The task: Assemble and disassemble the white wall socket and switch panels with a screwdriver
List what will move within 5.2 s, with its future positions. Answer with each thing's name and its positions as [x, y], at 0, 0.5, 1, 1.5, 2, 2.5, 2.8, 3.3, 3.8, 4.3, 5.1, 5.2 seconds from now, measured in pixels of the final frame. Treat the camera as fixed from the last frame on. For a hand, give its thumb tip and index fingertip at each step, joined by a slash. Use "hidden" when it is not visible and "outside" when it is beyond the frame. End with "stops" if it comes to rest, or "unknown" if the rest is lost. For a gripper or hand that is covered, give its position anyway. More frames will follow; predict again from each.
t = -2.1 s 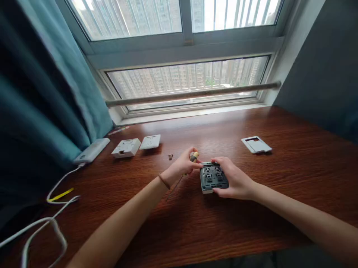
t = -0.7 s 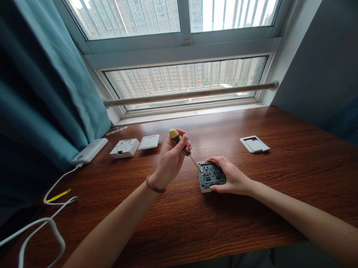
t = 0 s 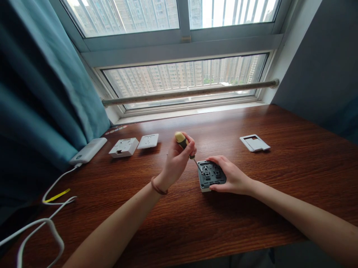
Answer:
yellow and black screwdriver: [189, 151] [195, 150] [193, 149] [195, 149] [194, 153] [195, 149] [194, 150] [195, 152] [196, 150] [196, 151] [200, 153] [200, 155]
left hand: [195, 143]/[189, 141] [204, 156]/[189, 131] [196, 152]/[189, 132] [196, 148]/[194, 128] [204, 153]/[193, 135] [198, 148]/[196, 132] [201, 150]/[193, 132] [206, 158]/[198, 134] [203, 152]/[198, 133] [200, 148]/[199, 134] [203, 156]/[204, 134] [208, 163]/[205, 140]

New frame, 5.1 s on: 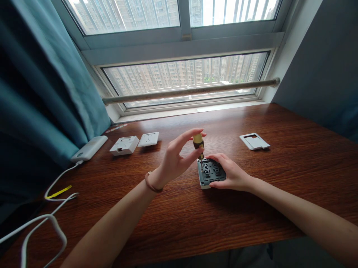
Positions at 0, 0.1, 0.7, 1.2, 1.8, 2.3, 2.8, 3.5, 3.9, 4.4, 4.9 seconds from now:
yellow and black screwdriver: [200, 150] [200, 152] [200, 151] [198, 147] [199, 149] [197, 149] [199, 147] [196, 146] [203, 146] [196, 146] [191, 149]
left hand: [203, 153]/[203, 131] [208, 160]/[205, 137] [208, 159]/[206, 135] [198, 148]/[198, 124] [204, 153]/[200, 131] [200, 149]/[200, 130] [200, 148]/[200, 122] [205, 151]/[201, 135] [208, 155]/[204, 143] [207, 154]/[203, 144] [206, 156]/[200, 145]

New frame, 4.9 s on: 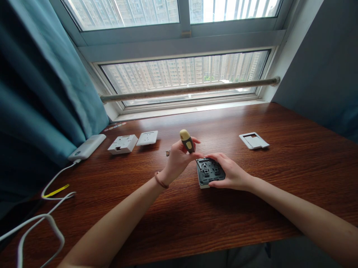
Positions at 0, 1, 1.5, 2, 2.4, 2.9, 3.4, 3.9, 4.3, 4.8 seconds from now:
yellow and black screwdriver: [190, 148] [161, 138] [165, 142] [164, 142] [164, 141] [166, 140] [202, 161] [196, 152] [181, 138] [188, 140]
small metal screw: hidden hidden hidden hidden hidden [173, 149] [193, 152] [221, 156] [219, 159] [222, 156]
left hand: [205, 156]/[199, 144] [172, 139]/[168, 140] [171, 153]/[167, 148] [169, 152]/[165, 149] [168, 152]/[164, 148] [175, 146]/[170, 144] [221, 168]/[214, 167] [209, 155]/[204, 153] [182, 132]/[186, 134] [194, 139]/[193, 139]
right hand: [211, 185]/[207, 158] [213, 177]/[210, 150] [220, 155]/[220, 145] [220, 155]/[220, 146] [220, 156]/[220, 145] [220, 155]/[219, 146] [217, 176]/[217, 171] [223, 158]/[222, 154] [221, 163]/[219, 161] [222, 160]/[219, 160]

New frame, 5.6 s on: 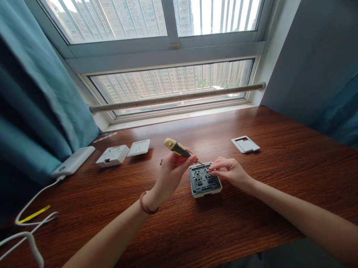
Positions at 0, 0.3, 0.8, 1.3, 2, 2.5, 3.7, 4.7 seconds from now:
yellow and black screwdriver: [184, 153] [196, 144] [197, 145] [200, 147] [203, 151] [201, 150] [205, 148] [205, 150]
left hand: [196, 158]/[193, 155] [205, 149]/[202, 149] [207, 153]/[204, 151] [209, 155]/[206, 153] [212, 160]/[211, 157] [209, 160]/[204, 146] [211, 157]/[198, 127] [210, 159]/[205, 134]
right hand: [211, 174]/[208, 172] [211, 173]/[210, 172] [213, 173]/[212, 173] [213, 175]/[212, 174] [219, 153]/[216, 156] [221, 196]/[204, 160] [218, 195]/[204, 162] [219, 191]/[206, 165]

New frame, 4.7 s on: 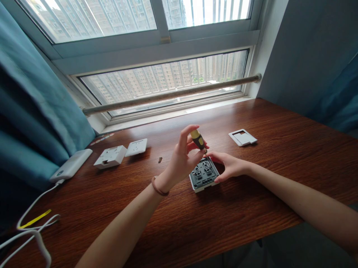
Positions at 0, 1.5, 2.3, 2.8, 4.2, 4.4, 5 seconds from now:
left hand: [206, 153]/[199, 128] [206, 147]/[209, 124] [210, 147]/[208, 129] [212, 146]/[210, 129] [207, 143]/[205, 122] [206, 145]/[205, 123] [204, 141]/[200, 119]

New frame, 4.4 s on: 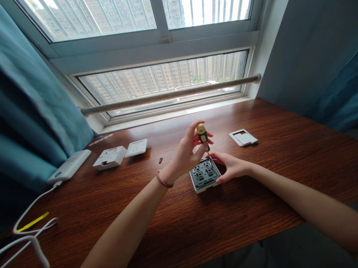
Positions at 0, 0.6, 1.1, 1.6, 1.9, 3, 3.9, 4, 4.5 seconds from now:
left hand: [209, 145]/[207, 123] [206, 142]/[202, 119] [206, 142]/[208, 125] [207, 141]/[211, 126] [215, 148]/[215, 130] [207, 144]/[213, 130] [207, 143]/[205, 132] [207, 143]/[206, 132] [209, 145]/[208, 134]

